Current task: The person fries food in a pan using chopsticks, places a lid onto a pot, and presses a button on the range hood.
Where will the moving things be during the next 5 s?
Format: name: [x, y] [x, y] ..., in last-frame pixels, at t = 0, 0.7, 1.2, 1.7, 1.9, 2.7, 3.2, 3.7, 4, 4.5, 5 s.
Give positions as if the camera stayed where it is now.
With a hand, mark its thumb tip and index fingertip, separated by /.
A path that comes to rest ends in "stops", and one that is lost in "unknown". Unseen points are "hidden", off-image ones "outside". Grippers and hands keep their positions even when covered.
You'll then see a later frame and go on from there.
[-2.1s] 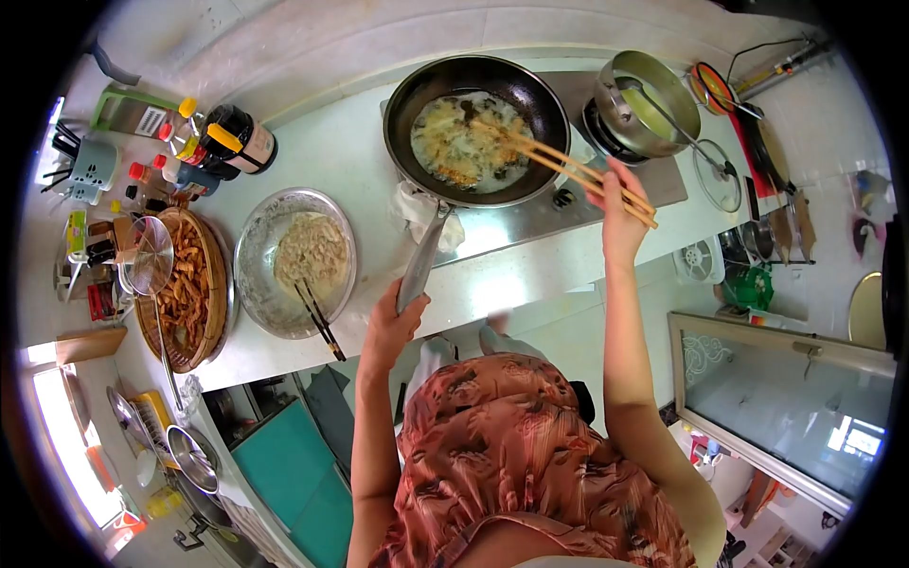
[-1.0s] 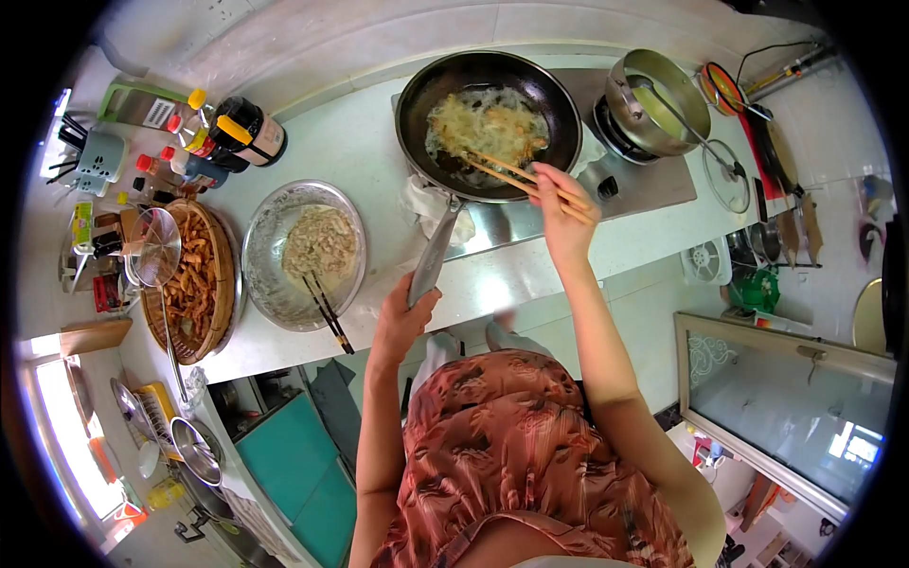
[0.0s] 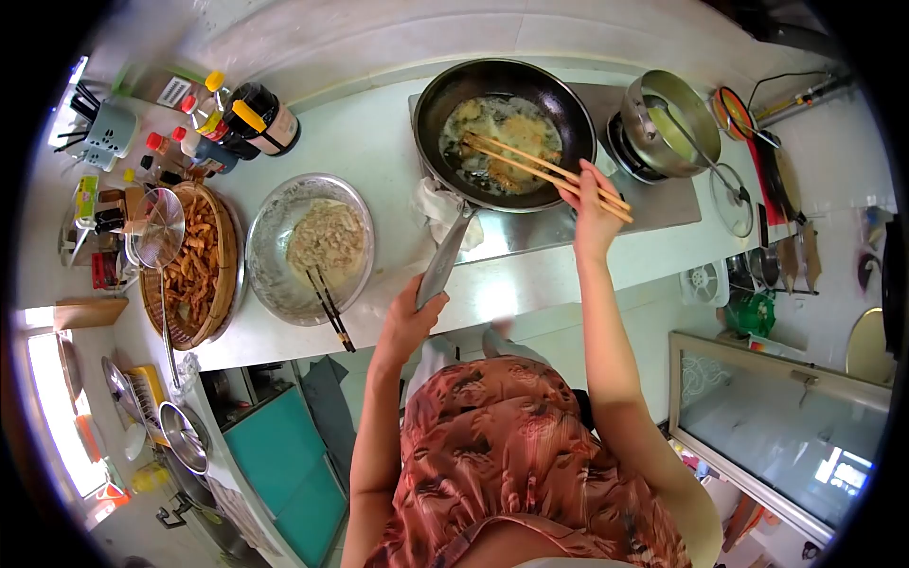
long wooden chopsticks: [551, 175] [578, 189] [536, 181] [543, 191] [539, 195] [526, 160] [531, 155] [591, 181] [608, 198] [600, 164] [588, 193]
right hand: [587, 172]/[580, 163] [616, 187]/[612, 178] [554, 177]/[551, 165] [578, 183]/[573, 172] [558, 187]/[551, 177] [544, 152]/[539, 141] [550, 149]/[543, 139] [621, 187]/[618, 175] [618, 199]/[617, 183] [602, 163]/[605, 152] [600, 191]/[601, 178]

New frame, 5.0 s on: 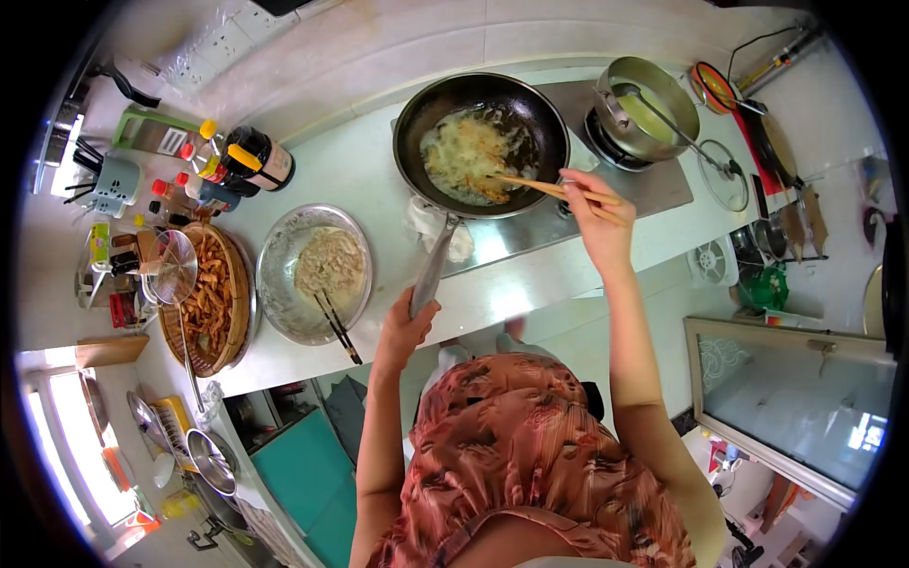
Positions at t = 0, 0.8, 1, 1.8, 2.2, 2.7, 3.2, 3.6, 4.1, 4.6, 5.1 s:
long wooden chopsticks: [554, 190] [559, 210] [550, 223] [547, 203] [572, 198] [561, 197] [519, 180] [520, 173] [528, 163] [519, 169] [510, 153]
left hand: [437, 305]/[434, 303] [430, 306]/[426, 294] [421, 311]/[417, 292] [410, 321]/[401, 298] [413, 320]/[402, 299] [421, 317]/[406, 296] [414, 303]/[402, 287] stops
right hand: [565, 186]/[565, 173] [571, 214]/[570, 202] [558, 223]/[557, 211] [562, 197]/[558, 191] [621, 195]/[615, 191] [573, 184]/[568, 177] [541, 172]/[533, 161] [529, 161]/[524, 149] [539, 165]/[537, 156] [531, 159]/[525, 149] [536, 147]/[529, 136]

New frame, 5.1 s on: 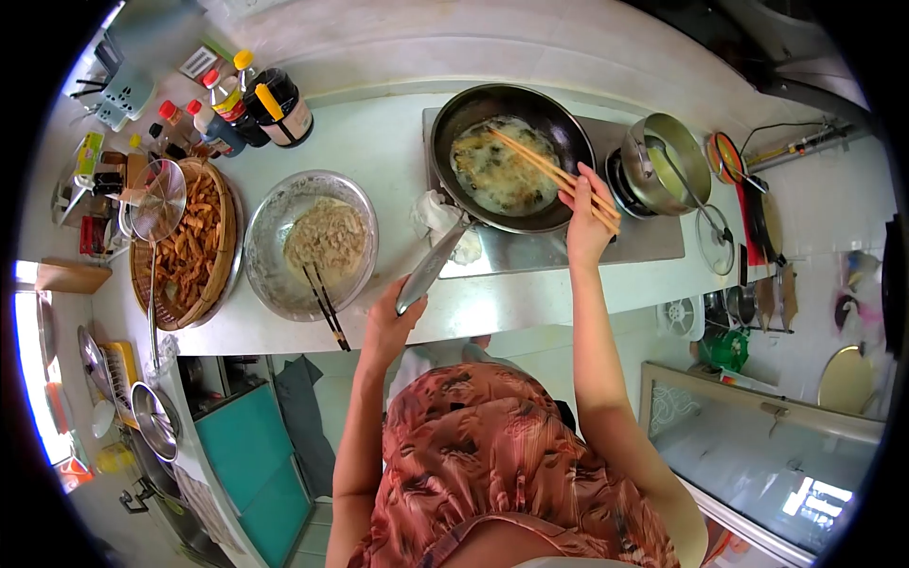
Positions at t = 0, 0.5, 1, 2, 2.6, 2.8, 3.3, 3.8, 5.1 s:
long wooden chopsticks: [557, 176] [543, 163] [607, 194] [584, 237] [562, 277] [560, 269] [564, 259] [549, 270] [559, 224]
left hand: [425, 301]/[412, 280] [425, 302]/[413, 279] [426, 300]/[414, 279] [416, 311]/[406, 284] [402, 320]/[403, 284] [408, 318]/[407, 280] [408, 262]/[409, 246] [439, 195]/[432, 184] [416, 286]/[413, 258]
right hand: [584, 178]/[578, 166] [571, 159]/[567, 149] [630, 200]/[629, 188] [603, 242]/[602, 231] [572, 293]/[575, 286] [568, 288]/[571, 280] [571, 281]/[575, 270] [555, 296]/[560, 288] [569, 238]/[574, 227]

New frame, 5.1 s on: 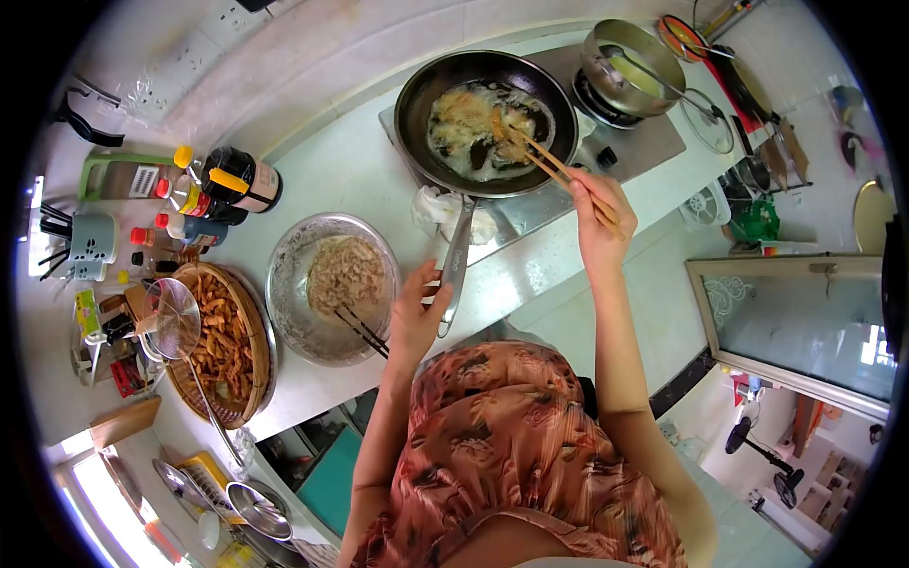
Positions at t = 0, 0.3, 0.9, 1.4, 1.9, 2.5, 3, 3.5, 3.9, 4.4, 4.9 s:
long wooden chopsticks: [560, 173] [554, 181] [581, 193] [594, 195] [562, 147] [539, 113] [530, 125] [517, 141] [538, 124] [509, 148] [540, 167]
left hand: [448, 288]/[432, 262] [468, 289]/[461, 279] [469, 288]/[462, 286] [470, 290]/[462, 286] [468, 291]/[462, 288] [469, 291]/[460, 281] stops
right hand: [575, 182]/[575, 170] [563, 179]/[559, 167] [616, 195]/[610, 184] [626, 189]/[618, 180] [585, 140]/[579, 131] [560, 106]/[556, 102] [565, 112]/[559, 110] [530, 136]/[525, 129] [546, 120]/[544, 112] [523, 133]/[514, 125] [551, 158]/[547, 147]

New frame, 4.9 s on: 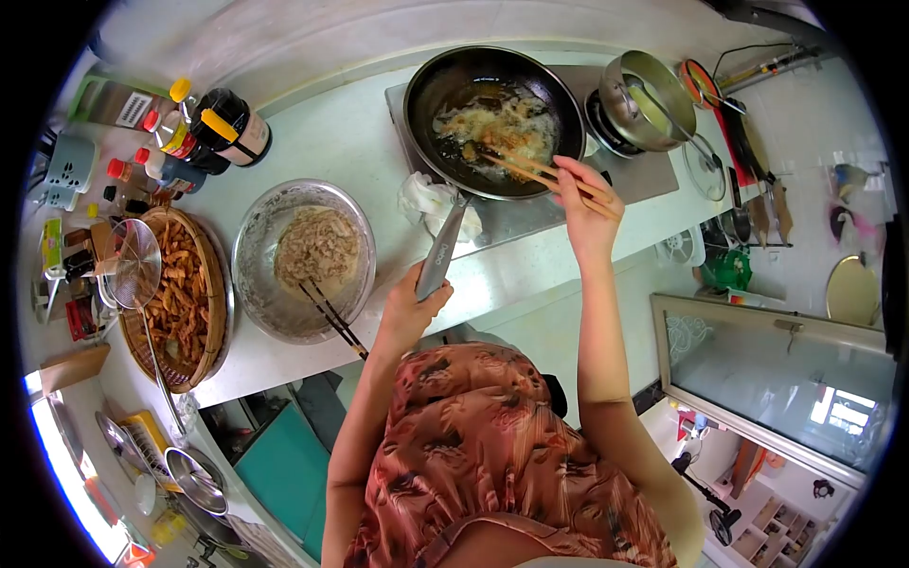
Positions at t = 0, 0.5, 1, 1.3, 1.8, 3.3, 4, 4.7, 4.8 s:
long wooden chopsticks: [548, 177] [577, 178] [552, 163] [535, 161] [554, 179] [535, 182] [579, 207] [595, 209] [597, 211]
left hand: [450, 288]/[444, 275] [439, 288]/[429, 272] stops
right hand: [561, 171]/[560, 160] [592, 180]/[588, 167] [570, 156]/[565, 145] [569, 161]/[565, 150] [602, 192]/[599, 181] [572, 182]/[568, 171] [619, 210]/[614, 198] [624, 210]/[620, 196] [616, 208]/[613, 193]

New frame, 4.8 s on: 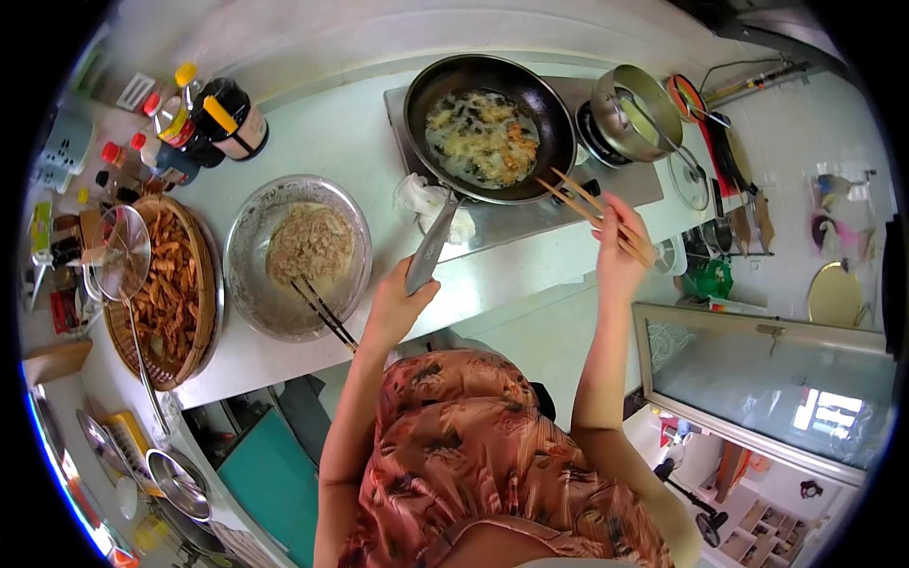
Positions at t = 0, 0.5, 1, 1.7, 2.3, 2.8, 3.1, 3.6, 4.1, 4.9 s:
long wooden chopsticks: [592, 213] [581, 188] [568, 190] [600, 211] [565, 169] [547, 134] [551, 140] [534, 150] [530, 154] [525, 245]
left hand: [436, 283]/[425, 266] [436, 285]/[425, 271] [434, 285]/[424, 274] [434, 285]/[422, 269] [433, 287]/[423, 272] [434, 287]/[418, 267] [433, 287]/[416, 267] [433, 289]/[417, 268] [416, 272]/[403, 250] [518, 242]/[518, 254]
right hand: [610, 210]/[608, 196] [597, 191]/[595, 179] [612, 204]/[605, 195] [625, 208]/[621, 196] [588, 174]/[585, 163] [578, 135]/[571, 129] [586, 142]/[578, 135] [570, 150]/[563, 138] [562, 153]/[556, 143] [516, 276]/[528, 262]

